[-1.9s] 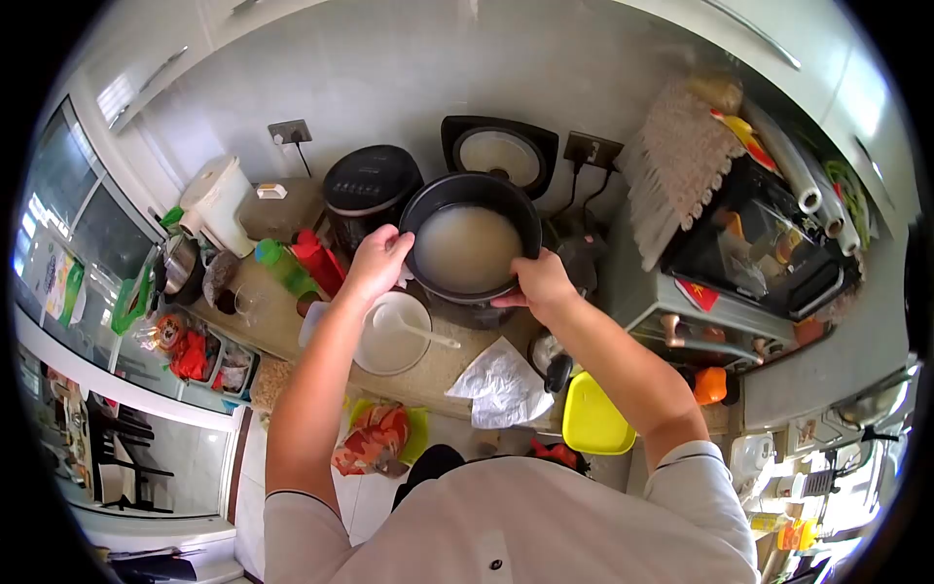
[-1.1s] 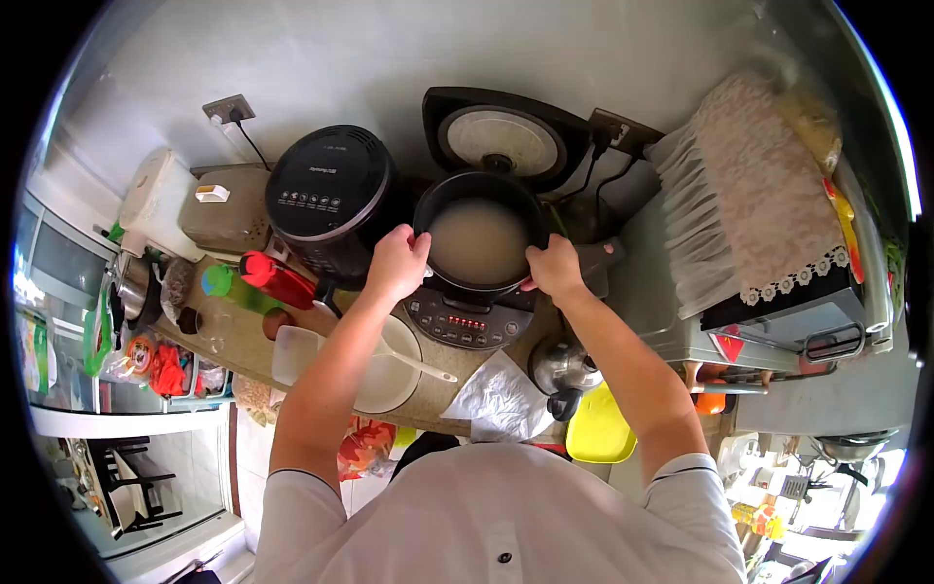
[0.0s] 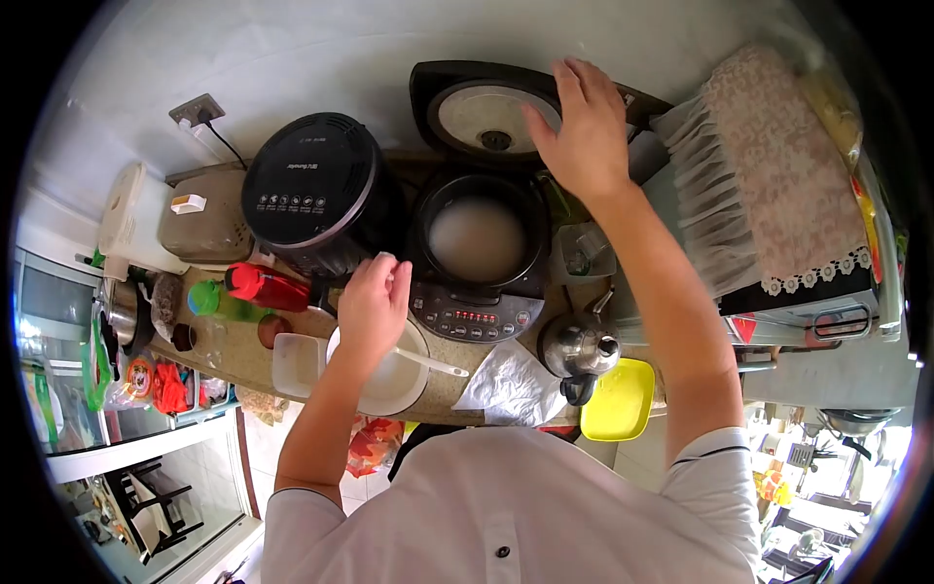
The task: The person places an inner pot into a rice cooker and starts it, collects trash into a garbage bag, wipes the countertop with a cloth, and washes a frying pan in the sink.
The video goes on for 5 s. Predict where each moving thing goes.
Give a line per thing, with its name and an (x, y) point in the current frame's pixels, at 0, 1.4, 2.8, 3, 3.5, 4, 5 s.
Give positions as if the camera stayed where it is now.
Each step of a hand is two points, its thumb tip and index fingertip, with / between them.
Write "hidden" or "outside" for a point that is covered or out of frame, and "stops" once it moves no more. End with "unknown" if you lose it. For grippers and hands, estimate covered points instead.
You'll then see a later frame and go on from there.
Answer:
rice cooker lid: (493, 114) (499, 229) (483, 232) stops
small crumpled white tissue: hidden (427, 322) (442, 378) (475, 422) (469, 430) (471, 430) (491, 415)
left hand: (407, 273)/(398, 273) (439, 340)/(426, 323) (458, 386)/(453, 359) (496, 421)/(487, 420) (489, 422)/(474, 431) (491, 419)/(476, 428) (498, 391)/(503, 416)
right hand: (532, 101)/(555, 64) (490, 320)/(508, 292) (522, 388)/(523, 352) (518, 381)/(523, 341) (515, 375)/(525, 333) (510, 367)/(523, 330) (514, 385)/(534, 346)

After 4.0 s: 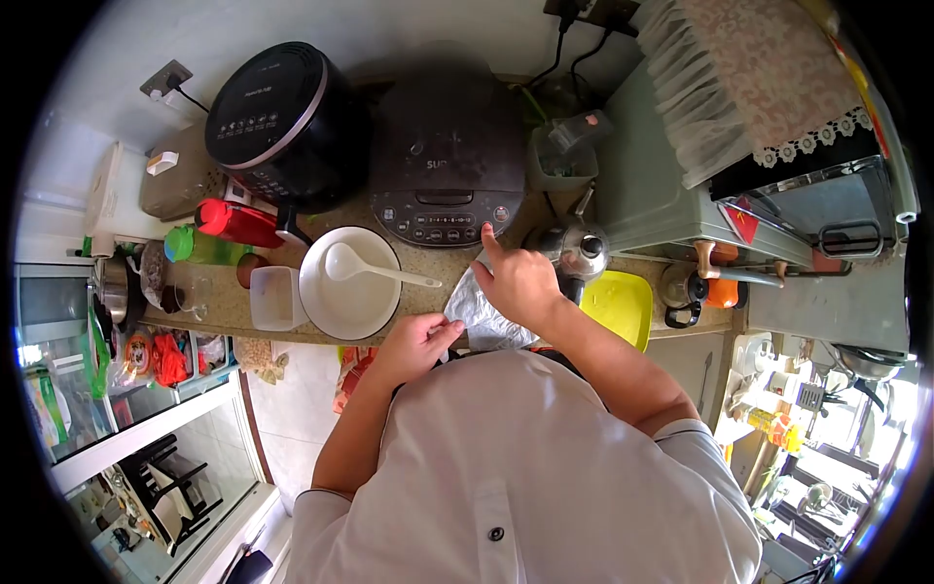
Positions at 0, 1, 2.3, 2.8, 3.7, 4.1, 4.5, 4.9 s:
small crumpled white tissue: (442, 343) (462, 324) (484, 299) (484, 299) (484, 299) hidden hidden hidden
yellow-green square plate: (616, 310) (616, 310) (616, 310) (613, 322) (712, 516) (707, 521) (692, 491) (691, 491)
left hand: (461, 327)/(447, 340) (463, 292)/(474, 323) (465, 349)/(455, 318) (466, 420)/(463, 408) (675, 472)/(676, 468) (702, 498)/(702, 495) (720, 478)/(717, 477) (725, 469)/(724, 466)
right hand: (479, 268)/(490, 228) (477, 280)/(495, 234) (499, 381)/(516, 350) (612, 356)/(605, 355) (693, 536)/(693, 532) (700, 528)/(698, 525) (686, 508)/(684, 505) (688, 509)/(684, 509)

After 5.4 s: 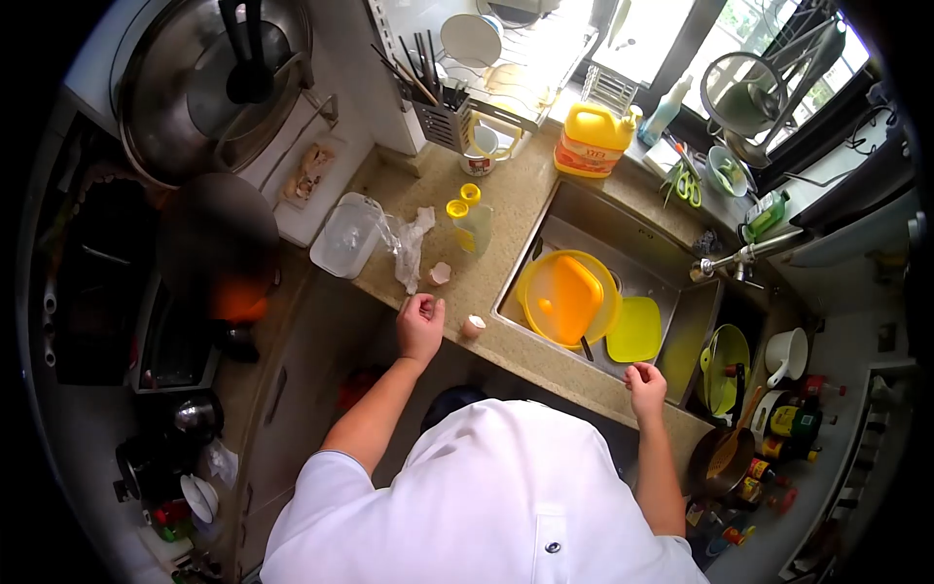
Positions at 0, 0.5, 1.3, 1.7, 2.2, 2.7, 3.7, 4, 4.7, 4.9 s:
clear plastic wrapper: (391, 231) (390, 238) (416, 246) (429, 246) stops
left hand: (440, 300)/(431, 300) (390, 240)/(397, 247) (423, 285)/(411, 260) (430, 319)/(432, 315) (534, 338)/(532, 337) (606, 454)/(603, 454) (642, 468)/(639, 468) (543, 465)/(537, 460) (347, 418)/(342, 417) (355, 409)/(354, 404)
right hand: (632, 369)/(633, 368) (605, 364)/(606, 363) (563, 345)/(565, 341) (579, 360)/(582, 356) (613, 449)/(617, 445) (618, 542)/(621, 540) (663, 520)/(664, 528) (645, 526)/(659, 518) (437, 461)/(442, 456) (422, 425)/(431, 419)

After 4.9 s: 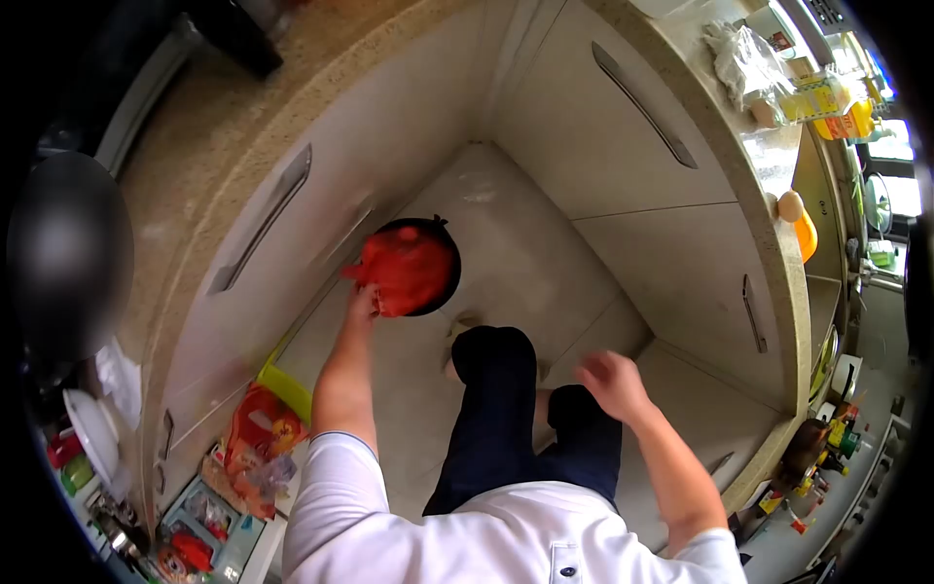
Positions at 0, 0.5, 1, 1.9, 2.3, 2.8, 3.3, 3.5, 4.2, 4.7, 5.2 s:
black trash bin: (412, 267) (474, 257) (550, 283) (552, 292) stops
red garbage bag: (404, 269) (460, 255) (542, 279) (549, 285) (547, 302) (562, 289) (573, 299) (578, 305) stops
small clear plastic scrap: (476, 187) (476, 187) (476, 187) (475, 215) (537, 291) (528, 318) (568, 327) (613, 328) (596, 326) hidden hidden
left hand: (370, 289)/(366, 280) (445, 256)/(439, 243) (458, 236)/(463, 216) (464, 202)/(460, 199) (527, 278)/(526, 268) (509, 298)/(504, 297) (536, 299)/(534, 289) (588, 314)/(594, 307) (558, 314)/(567, 310) (568, 315)/(570, 307) (568, 310)/(575, 304)
right hand: (550, 341)/(558, 333) (514, 279)/(534, 269) (581, 319)/(592, 304) (586, 303)/(599, 290) (549, 268)/(548, 264) (611, 266)/(614, 260) (615, 309)/(615, 306) (618, 315)/(613, 317) (670, 354)/(696, 344) (776, 467)/(768, 481) (777, 492)/(776, 494)

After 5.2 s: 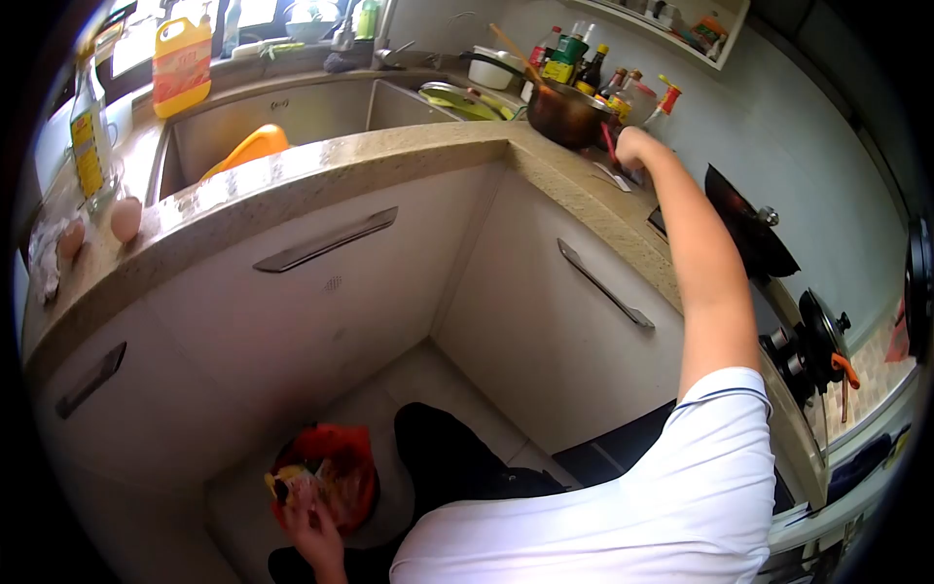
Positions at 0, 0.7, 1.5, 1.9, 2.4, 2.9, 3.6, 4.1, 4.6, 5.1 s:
black and red packet: (611, 145) (314, 488) (337, 477) stops
flat white printed packet: (611, 177) (611, 177) (611, 177) (615, 173) (576, 174) (581, 151) (326, 480) hidden hidden hidden
taller eggshell half: (126, 219) (126, 219) (126, 219) (126, 219) (126, 219) (126, 219) (126, 219) (126, 219) (99, 172) (286, 449)
left hand: (315, 496)/(309, 486) (284, 522)/(280, 521) (286, 519)/(285, 517) (268, 518)/(262, 515) (267, 519)/(254, 517) (269, 525)/(251, 524) (258, 551)/(245, 554) outside unknown
right hand: (634, 153)/(636, 155) (329, 475)/(322, 478) (589, 157)/(590, 153) (615, 181)/(617, 186) (583, 193)/(585, 182) (607, 154)/(607, 145) (344, 491)/(332, 491) (94, 295)/(115, 279) (79, 211)/(98, 167) (287, 474)/(267, 428)

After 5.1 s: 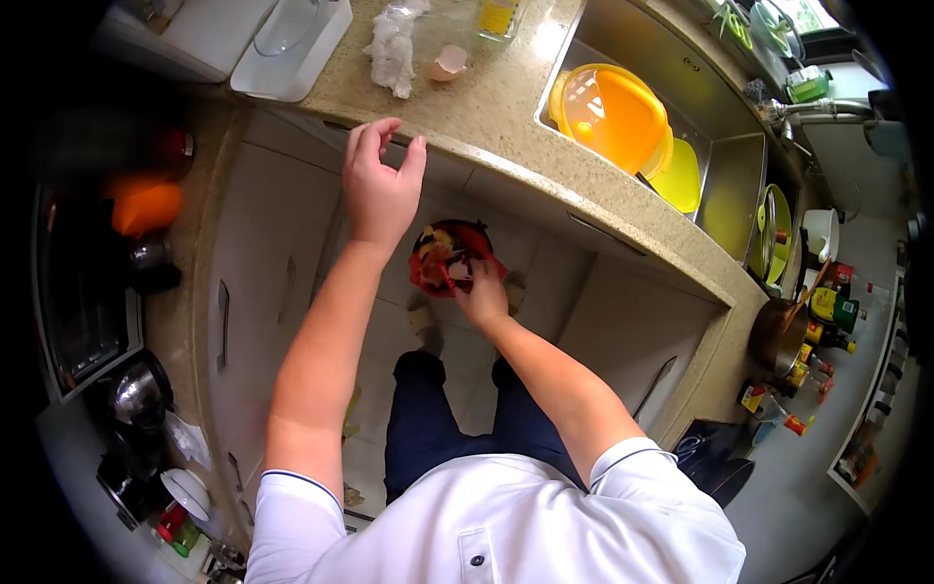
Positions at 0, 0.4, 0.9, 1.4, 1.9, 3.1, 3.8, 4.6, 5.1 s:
clear plastic wrapper: (426, 35) (426, 35) (426, 35) (426, 35) (425, 39) (452, 258) hidden hidden hidden
red garbage bag: (454, 258) (454, 258) (454, 258) (454, 258) (454, 258) (448, 262) (435, 276) stops
shallow eggshell half: (448, 63) (448, 63) (447, 70) (515, 203) (515, 259) (464, 269) (451, 292) stops
small green strip: hidden hidden outside outside outside hidden hidden (429, 64) (427, 279)
left hand: (417, 135)/(396, 119) (470, 112)/(430, 77) (477, 84)/(442, 62) (525, 195)/(488, 110) (415, 64)/(437, 39) (412, 264)/(413, 262) (394, 282)/(392, 283) (405, 287)/(403, 287) (412, 284)/(403, 280)
right hand: (460, 288)/(474, 259) (503, 315)/(517, 287) (503, 309)/(519, 283) (531, 194)/(515, 179) (548, 236)/(514, 235) (458, 287)/(459, 281) (430, 7)/(438, 3) (446, 98)/(455, 83) (448, 283)/(444, 279)

